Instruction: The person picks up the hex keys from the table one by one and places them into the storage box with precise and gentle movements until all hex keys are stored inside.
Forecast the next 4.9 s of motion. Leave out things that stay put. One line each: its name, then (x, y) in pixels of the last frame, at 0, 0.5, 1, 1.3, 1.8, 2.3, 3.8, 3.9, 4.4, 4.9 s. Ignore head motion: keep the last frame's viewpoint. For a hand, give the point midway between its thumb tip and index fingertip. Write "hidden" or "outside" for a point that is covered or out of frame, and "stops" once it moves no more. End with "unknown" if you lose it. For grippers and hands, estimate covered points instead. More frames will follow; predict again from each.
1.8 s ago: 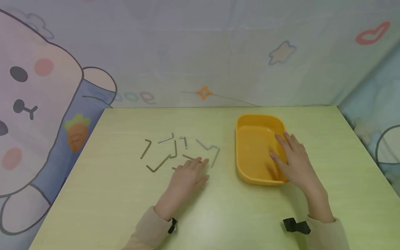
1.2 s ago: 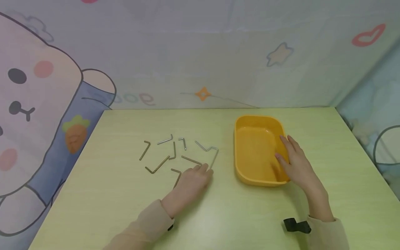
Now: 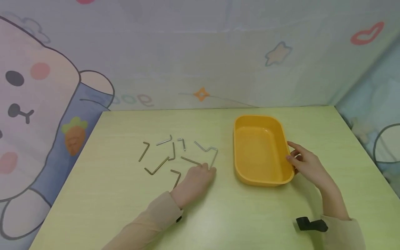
left hand: (204, 173) (210, 167) (224, 157) (234, 152) (249, 149) (250, 156) (223, 156) (219, 157) (203, 156) (200, 160)

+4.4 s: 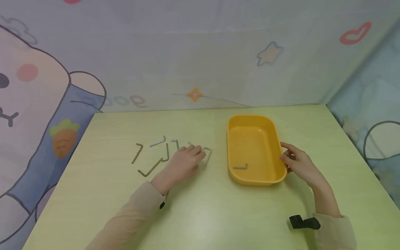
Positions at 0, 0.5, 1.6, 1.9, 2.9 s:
long bronze hex key: (182, 161) (182, 161) (201, 167) (210, 160) (233, 148)
left hand: (197, 156) (194, 160) (197, 157) (203, 154) (224, 146)

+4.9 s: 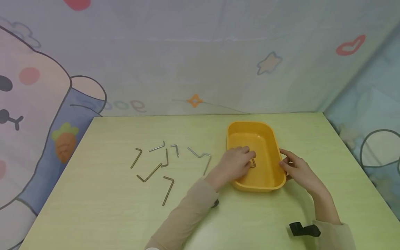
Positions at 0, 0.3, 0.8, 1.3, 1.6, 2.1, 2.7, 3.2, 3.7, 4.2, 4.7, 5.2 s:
long silver hex key: (208, 163) (208, 163) (208, 163) (208, 163) hidden hidden hidden (231, 152) (250, 157) (251, 161) (250, 163) (245, 163)
left hand: (246, 157) (240, 161) (224, 168) (210, 162) (209, 160) (207, 159) (207, 157) (221, 154) (238, 155) (243, 156) (244, 154) (234, 161)

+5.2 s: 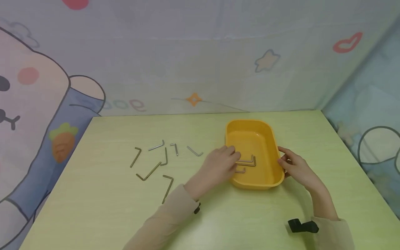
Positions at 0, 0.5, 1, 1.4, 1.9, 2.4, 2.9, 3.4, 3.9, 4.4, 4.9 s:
bronze hex key: (169, 187) (169, 187) hidden hidden hidden hidden (196, 167) (223, 157) (242, 149) (249, 150) (247, 158)
left hand: (232, 160) (214, 168) (185, 175) (172, 180) (170, 180) (172, 179) (189, 170) (214, 158) (231, 149) (240, 147) (240, 151)

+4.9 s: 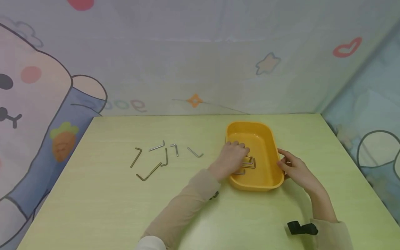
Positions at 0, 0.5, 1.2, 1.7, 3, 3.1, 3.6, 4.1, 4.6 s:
medium silver hex key: (195, 153) (195, 153) (195, 153) hidden (200, 156) (200, 156) (207, 152) (215, 149) (234, 145)
left hand: (240, 152) (241, 151) (229, 148) (207, 148) (197, 152) (197, 151) (201, 150) (210, 147) (227, 144)

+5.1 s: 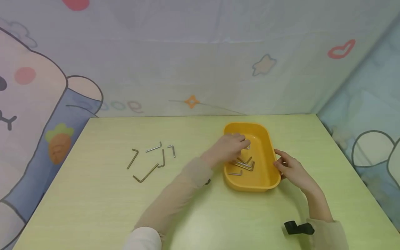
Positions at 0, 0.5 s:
medium silver hex key: (248, 148) (248, 157)
left hand: (239, 145) (242, 153)

